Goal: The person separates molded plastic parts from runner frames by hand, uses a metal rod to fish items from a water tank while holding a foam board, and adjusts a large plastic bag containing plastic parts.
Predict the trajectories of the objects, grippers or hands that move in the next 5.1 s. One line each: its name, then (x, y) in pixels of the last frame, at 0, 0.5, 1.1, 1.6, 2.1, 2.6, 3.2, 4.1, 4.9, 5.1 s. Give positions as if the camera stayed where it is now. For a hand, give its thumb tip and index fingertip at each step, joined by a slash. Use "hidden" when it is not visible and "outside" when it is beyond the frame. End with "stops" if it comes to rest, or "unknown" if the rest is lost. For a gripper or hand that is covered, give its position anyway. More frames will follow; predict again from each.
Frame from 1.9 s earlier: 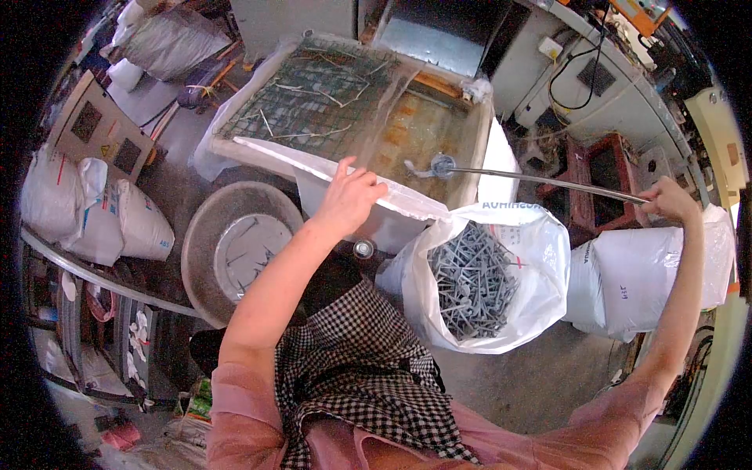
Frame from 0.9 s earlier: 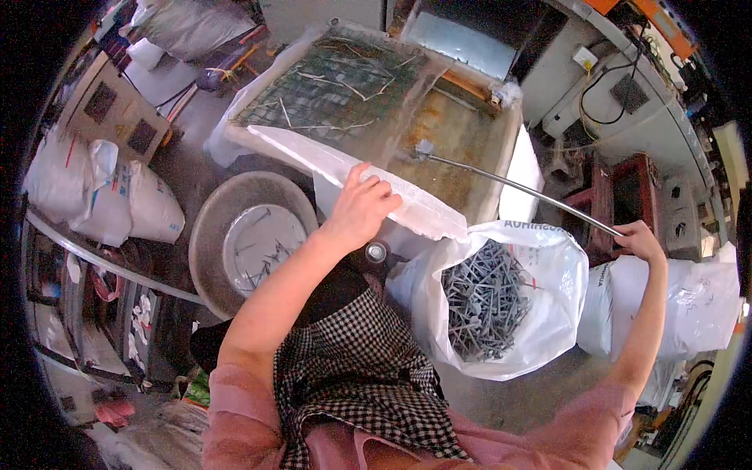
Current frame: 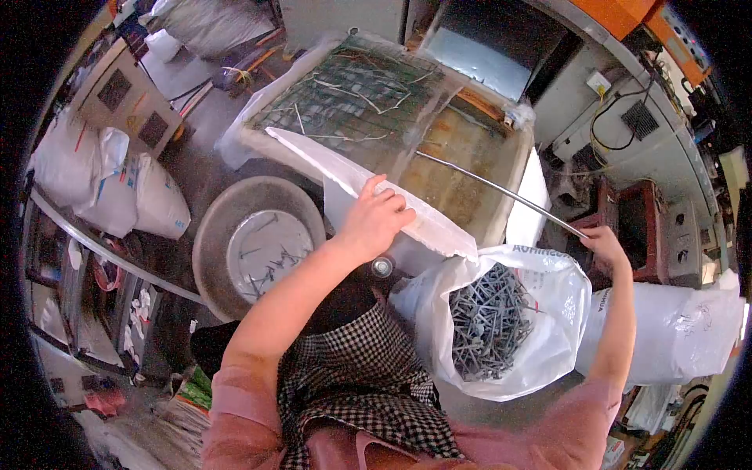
white foam board: (369, 206) (379, 201) (380, 193) (377, 194) (382, 192) (376, 184) (378, 188) (369, 191) stops
long metal rod: (503, 189) (489, 177) (458, 163) (490, 170) (461, 186) (455, 175) (458, 179) (442, 169) (461, 178) (458, 183)
left hand: (400, 220)/(407, 218) (400, 217)/(410, 214) (408, 215)/(416, 212) (400, 226)/(409, 218) (398, 222)/(409, 214) (393, 218)/(402, 211) (395, 223)/(404, 214) (400, 239)/(406, 227) stops
right hand: (583, 240)/(581, 231) (545, 222)/(546, 216) (495, 193)/(496, 188) (560, 208)/(560, 198) (525, 214)/(523, 206) (518, 200)/(519, 197) (522, 210)/(520, 206) (494, 199)/(494, 192) (526, 202)/(533, 204) (523, 206)/(528, 206)

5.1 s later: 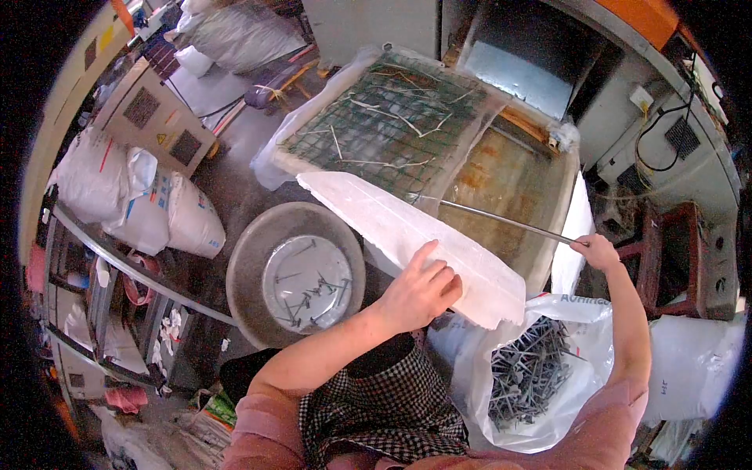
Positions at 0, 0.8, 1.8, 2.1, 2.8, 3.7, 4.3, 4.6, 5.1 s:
white foam board: (414, 244) (416, 242) (415, 245) (404, 232) (398, 234) (402, 231) (396, 221) (399, 232) (398, 231)
long metal rod: (505, 220) (475, 205) (498, 204) (473, 194) (493, 203) (510, 184) (488, 163) (497, 191) (492, 185)
left hand: (447, 297)/(454, 284) (457, 295)/(461, 284) (465, 284)/(467, 272) (470, 274)/(467, 262) (462, 280)/(460, 270) (459, 281)/(457, 269) (453, 273)/(452, 262) (459, 278)/(456, 268) unknown
right hand: (573, 247)/(577, 246) (522, 234)/(527, 238) (558, 240)/(560, 240) (524, 222)/(526, 221) (554, 242)/(558, 239) (550, 228)/(554, 232) (518, 194)/(522, 196) (542, 229)/(543, 230) (537, 216)/(538, 215)

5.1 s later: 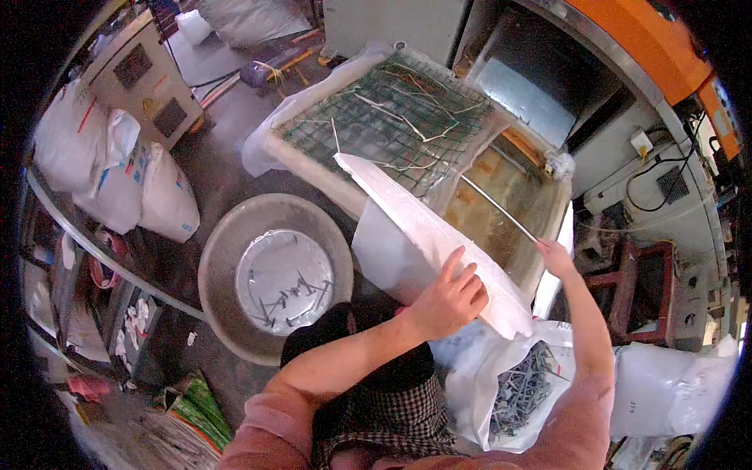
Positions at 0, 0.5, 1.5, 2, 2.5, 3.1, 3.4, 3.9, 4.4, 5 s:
white foam board: (422, 250) (420, 249) (409, 244) (407, 253) (406, 251) (410, 254) (416, 255) (415, 252) (478, 291) (467, 265)
long metal rod: (498, 207) (495, 216) (482, 227) (502, 241) (489, 238) (503, 223) (483, 211) (487, 209) (595, 286) (584, 292)
right hand: (539, 244)/(538, 242) (539, 260)/(539, 256) (516, 253)/(517, 248) (561, 276)/(562, 269) (523, 259)/(524, 253) (552, 261)/(553, 256) (518, 244)/(519, 238) (530, 240)/(531, 234) (624, 309)/(625, 299) (629, 265)/(630, 262)

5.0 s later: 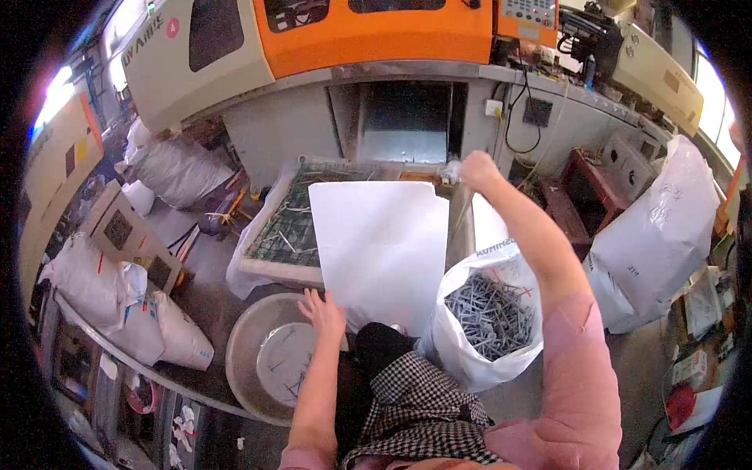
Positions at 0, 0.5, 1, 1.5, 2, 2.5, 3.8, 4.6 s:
white foam board: (380, 253) (367, 254) (365, 253) (367, 252) (367, 253) (371, 249) (375, 250) (361, 247)
long metal rod: (458, 217) (437, 218) (441, 218) (443, 219) (441, 222) (463, 222) (497, 217) (412, 226)
left hand: (341, 309)/(327, 294) (336, 314)/(328, 306) (343, 314)/(337, 306) (346, 314)/(341, 309) (344, 314)/(340, 308) (354, 298)/(343, 283) (393, 247)/(394, 238) (384, 250)/(384, 244)
right hand: (470, 180)/(472, 179) (436, 183)/(444, 184) (449, 177)/(456, 179) (446, 180)/(455, 181) (448, 181)/(456, 181) (467, 203)/(470, 202) (511, 219)/(515, 220) (449, 224)/(453, 222)

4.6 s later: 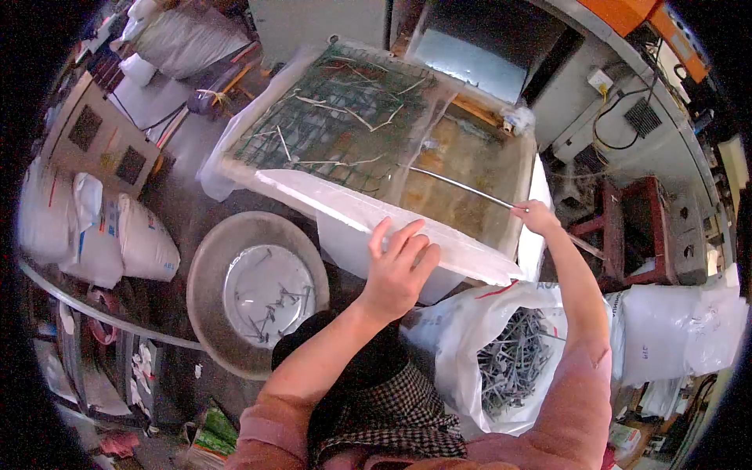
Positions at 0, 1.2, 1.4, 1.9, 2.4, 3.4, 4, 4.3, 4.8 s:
white foam board: (390, 241) (381, 231) (382, 232) (384, 229) (383, 230) (400, 229) (410, 212) (385, 222) (385, 222)
long metal rod: (463, 187) (453, 175) (468, 169) (444, 156) (447, 156) (497, 188) hidden hidden hidden
left hand: (428, 261)/(433, 252) (423, 260)/(426, 253) (427, 265)/(430, 259) (422, 265)/(427, 257) (429, 262)/(432, 255) (439, 260)/(456, 221) (367, 302)/(320, 251) (300, 348)/(317, 304) (228, 307)/(244, 296)
right hand: (514, 211)/(517, 207) (490, 197)/(492, 196) (511, 203)/(514, 202) (472, 178)/(475, 179) (479, 178)/(482, 176) (582, 242)/(577, 236) (512, 240)/(542, 177) (271, 371)/(249, 339) (211, 350)/(211, 350)

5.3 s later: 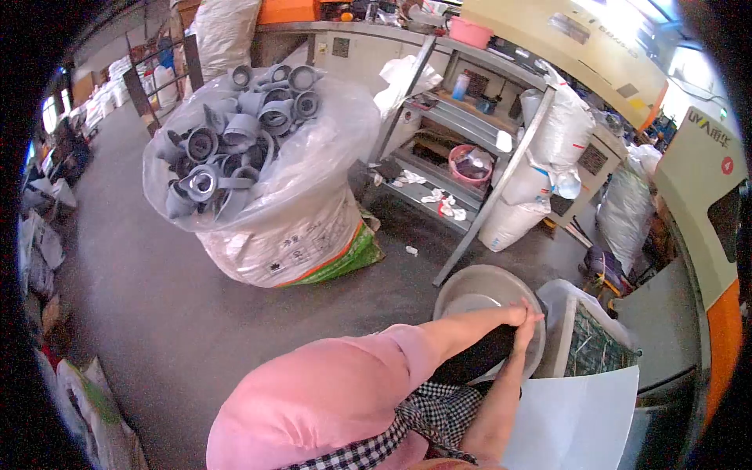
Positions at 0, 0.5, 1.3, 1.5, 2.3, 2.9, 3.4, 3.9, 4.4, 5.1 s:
large plastic-lined sack of gray fittings: (264, 176) (264, 176) (264, 176) (264, 176) (254, 168) (250, 161) (256, 166) (253, 169) (244, 157) (247, 155)
left hand: (535, 324)/(538, 318) (531, 330)/(538, 322) (366, 284)/(368, 293) (193, 251)/(207, 263) (153, 147)/(150, 147) (89, 143)/(95, 135) (201, 186)/(206, 186) (197, 185)/(195, 184) (156, 175)/(155, 182) (169, 194)/(169, 183)
right hand: (533, 307)/(523, 298) (533, 319)/(521, 308) (522, 320)/(525, 317) (518, 314)/(520, 311) (329, 126)/(335, 124) (384, 66)/(382, 66) (306, 153)/(309, 153) (291, 135)/(296, 137) (288, 127)/(289, 139) (320, 136)/(319, 136)

